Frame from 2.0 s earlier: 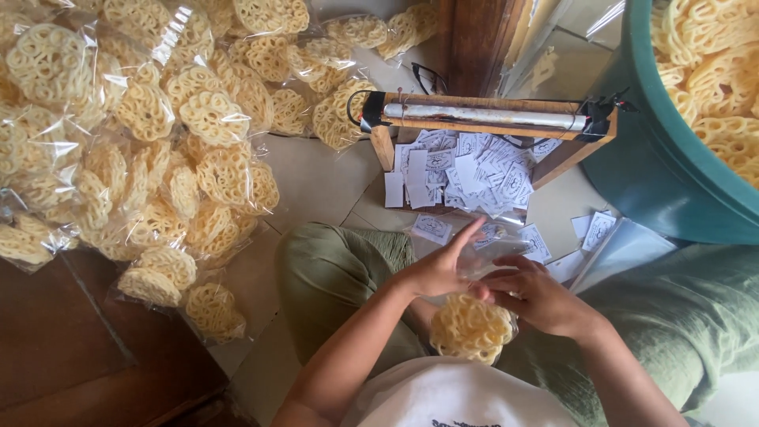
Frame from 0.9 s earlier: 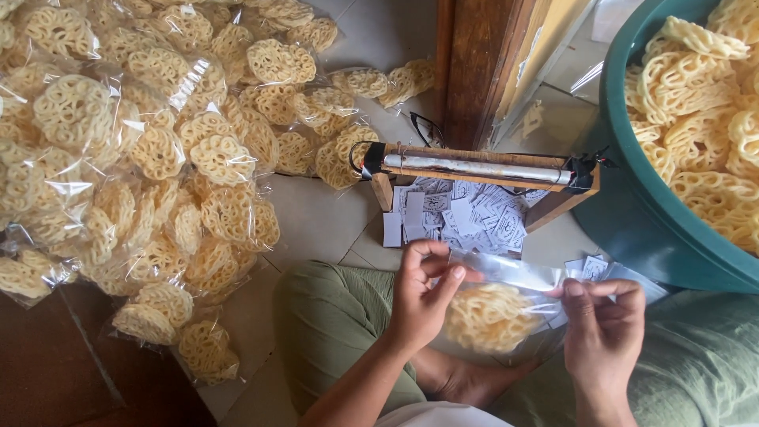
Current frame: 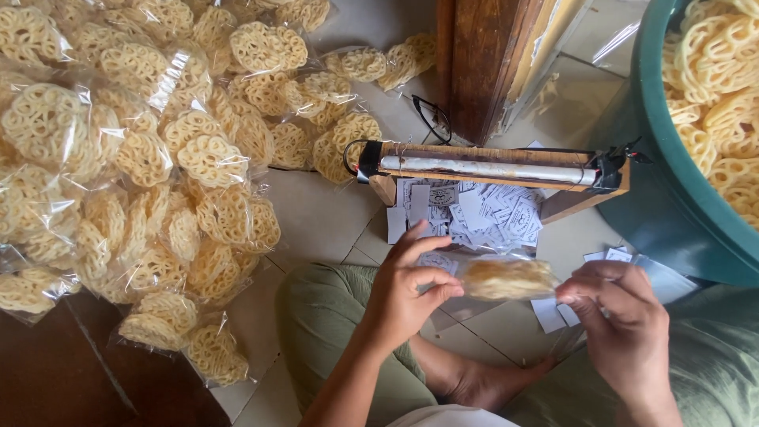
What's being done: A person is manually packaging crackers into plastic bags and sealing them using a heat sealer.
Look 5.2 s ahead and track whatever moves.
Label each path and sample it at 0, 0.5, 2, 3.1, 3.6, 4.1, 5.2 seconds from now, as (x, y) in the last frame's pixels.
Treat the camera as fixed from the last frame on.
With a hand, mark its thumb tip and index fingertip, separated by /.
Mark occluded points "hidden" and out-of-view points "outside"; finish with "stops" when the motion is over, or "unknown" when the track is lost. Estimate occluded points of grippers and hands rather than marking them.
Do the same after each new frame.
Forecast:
clear bag filled with crackers: (508, 280) (488, 284) (481, 278) hidden hidden hidden outside
clear plastic bag: hidden hidden hidden (485, 287) hidden hidden (599, 394)
left hand: (461, 291)/(455, 288) (431, 224)/(435, 221) (441, 264)/(438, 262) (485, 309)/(480, 310) unknown
right hand: (563, 296)/(562, 294) (569, 239)/(560, 238) (537, 276)/(579, 255) (600, 359)/(603, 344) unknown

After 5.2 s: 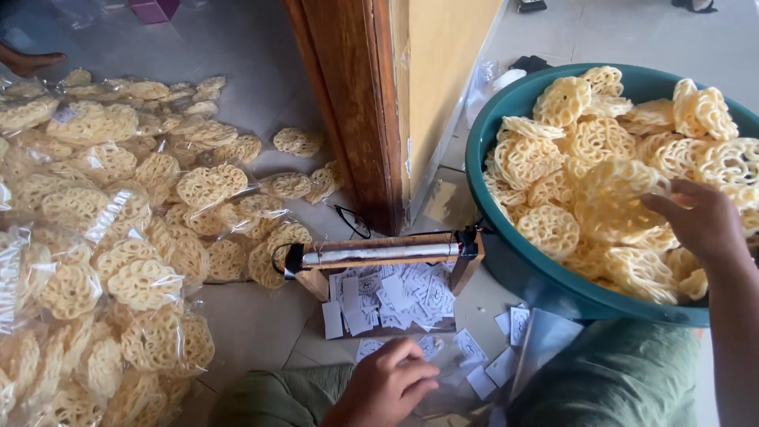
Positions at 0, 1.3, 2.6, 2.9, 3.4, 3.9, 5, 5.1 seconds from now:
clear plastic bag: (445, 385) (438, 377) (436, 412) (440, 422) (439, 413) (437, 415) (404, 425) outside
round lattice cracker: (619, 199) (446, 355) (444, 398) (443, 397) (439, 392) (436, 411) outside outside
left hand: (432, 386)/(432, 380) (409, 374)/(378, 295) (372, 368)/(401, 319) (411, 405)/(420, 391) (414, 419)/(423, 373) (428, 403)/(429, 373) (377, 425)/(445, 389) outside/(456, 394)
right hand: (648, 204)/(673, 189) (483, 345)/(467, 310) (459, 367)/(438, 350) (459, 374)/(444, 353) (447, 371)/(433, 348) (442, 381)/(423, 365) (446, 422)/outside (478, 381)/(452, 395)

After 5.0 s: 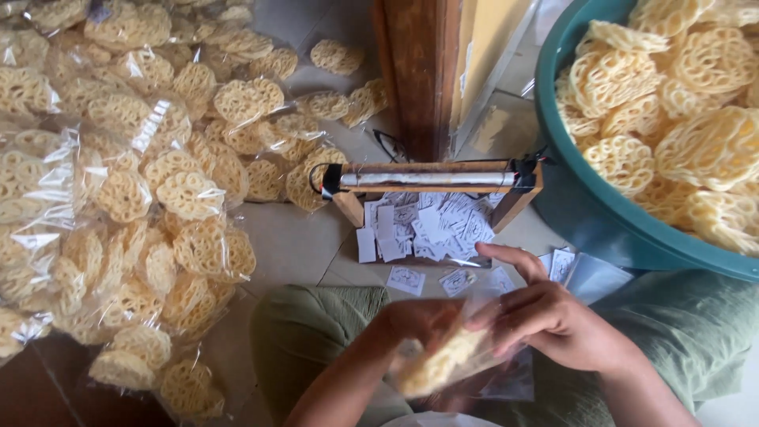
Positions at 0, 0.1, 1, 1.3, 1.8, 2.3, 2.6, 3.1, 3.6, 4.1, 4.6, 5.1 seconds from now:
clear plastic bag: (453, 350) (476, 356) (493, 309) (489, 347) (465, 373) (463, 360) (460, 343) (461, 319) (456, 316) (464, 282) (434, 278) (427, 253)
round lattice cracker: (439, 362) (465, 365) (493, 306) (489, 344) (465, 389) (460, 368) (459, 353) (461, 324) (454, 328) (464, 283) (433, 293) (426, 269)
round lattice cracker: (618, 165) (618, 165) (664, 148) (536, 290) (470, 346) (462, 348) (460, 339) (460, 315) (455, 317) (463, 275) (433, 265) (426, 238)
left hand: (424, 346)/(493, 322) (449, 358)/(504, 328) (490, 315)/(487, 269) (484, 340)/(484, 301) (454, 361)/(459, 347) (441, 352)/(450, 313) (399, 333)/(445, 289) (413, 295)/(419, 296) (415, 304)/(433, 296) (423, 295)/(418, 295) (386, 235)/(389, 231) (380, 209)/(379, 211)
right hand: (502, 352)/(497, 360) (538, 317)/(511, 327) (698, 149)/(734, 108) (544, 271)/(531, 247) (471, 362)/(474, 315) (489, 312)/(486, 278) (498, 310)/(494, 308) (524, 298)/(524, 307) (527, 304)/(510, 293) (503, 289)/(500, 286) (494, 231)/(487, 231) (479, 205)/(477, 206)

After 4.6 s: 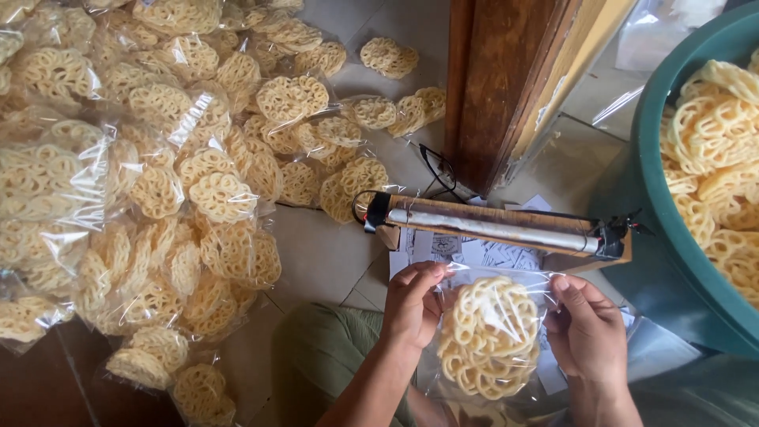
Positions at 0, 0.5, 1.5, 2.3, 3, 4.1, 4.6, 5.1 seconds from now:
clear plastic bag: (490, 332) (482, 301) (489, 303) (497, 400) outside outside outside outside
round lattice cracker: (487, 350) (480, 320) (486, 324) (490, 413) outside outside outside outside
round lattice cracker: (491, 318) (484, 284) (492, 286) (503, 391) (550, 423) outside outside outside
left hand: (436, 274)/(440, 269) (430, 241)/(429, 242) (440, 236)/(439, 236) (451, 373)/(449, 385) outside/(554, 422) outside outside outside
right hand: (567, 284)/(558, 282) (551, 251)/(547, 250) (566, 259)/(561, 261) (605, 369)/(602, 369) outside/(574, 405) outside/(598, 394) outside/(635, 393) outside

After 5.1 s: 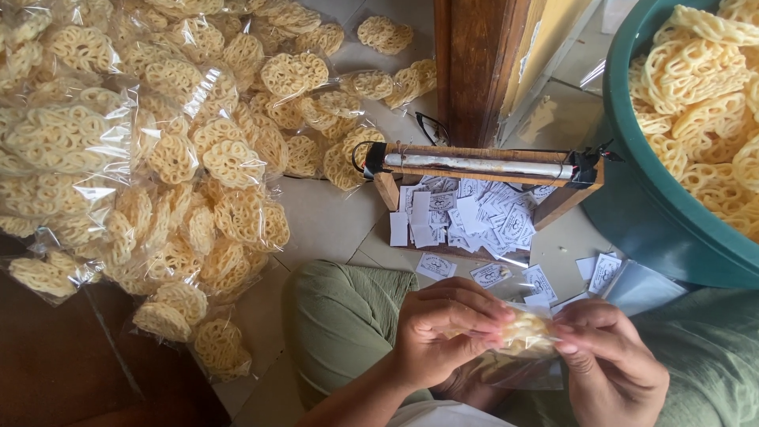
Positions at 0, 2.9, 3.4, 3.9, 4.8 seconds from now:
clear plastic bag: (519, 336) hidden hidden (547, 371) (485, 338)
round lattice cracker: (517, 340) hidden hidden (550, 383) (479, 346)
round lattice cracker: (521, 326) hidden hidden (536, 357) (483, 336)

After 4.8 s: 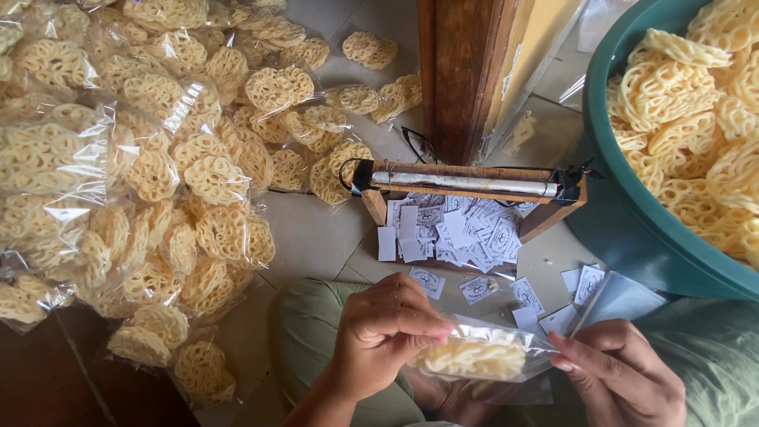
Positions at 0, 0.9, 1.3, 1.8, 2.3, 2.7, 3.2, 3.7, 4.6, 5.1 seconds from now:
clear plastic bag: (480, 353) (466, 339) (459, 295) (456, 253) (454, 245) (454, 242) (452, 244) (449, 258) (450, 373) hidden
round lattice cracker: (474, 362) (461, 359) (456, 317) (453, 270) (452, 260) (451, 258) (450, 259) (443, 266) (446, 381) hidden
round lattice cracker: (478, 351) (471, 323) (461, 276) (457, 239) (457, 232) (456, 229) (456, 230) (454, 251) (458, 363) hidden
left hand: (451, 340)/(449, 332) (421, 283)/(419, 282) (412, 235)/(413, 232) (409, 202)/(410, 203) (409, 196)/(409, 197) (408, 194)/(408, 194) (409, 195)/(408, 195) (415, 229)/(408, 228) (427, 345)/(412, 349) (488, 415)/(493, 377)
right hand: (553, 362)/(555, 339) (551, 298)/(547, 297) (525, 246)/(518, 247) (518, 215)/(512, 218) (519, 211)/(515, 212) (518, 209)/(514, 210) (517, 211)/(512, 212) (531, 248)/(525, 244) (510, 361)/(517, 361) (614, 343)/(647, 285)

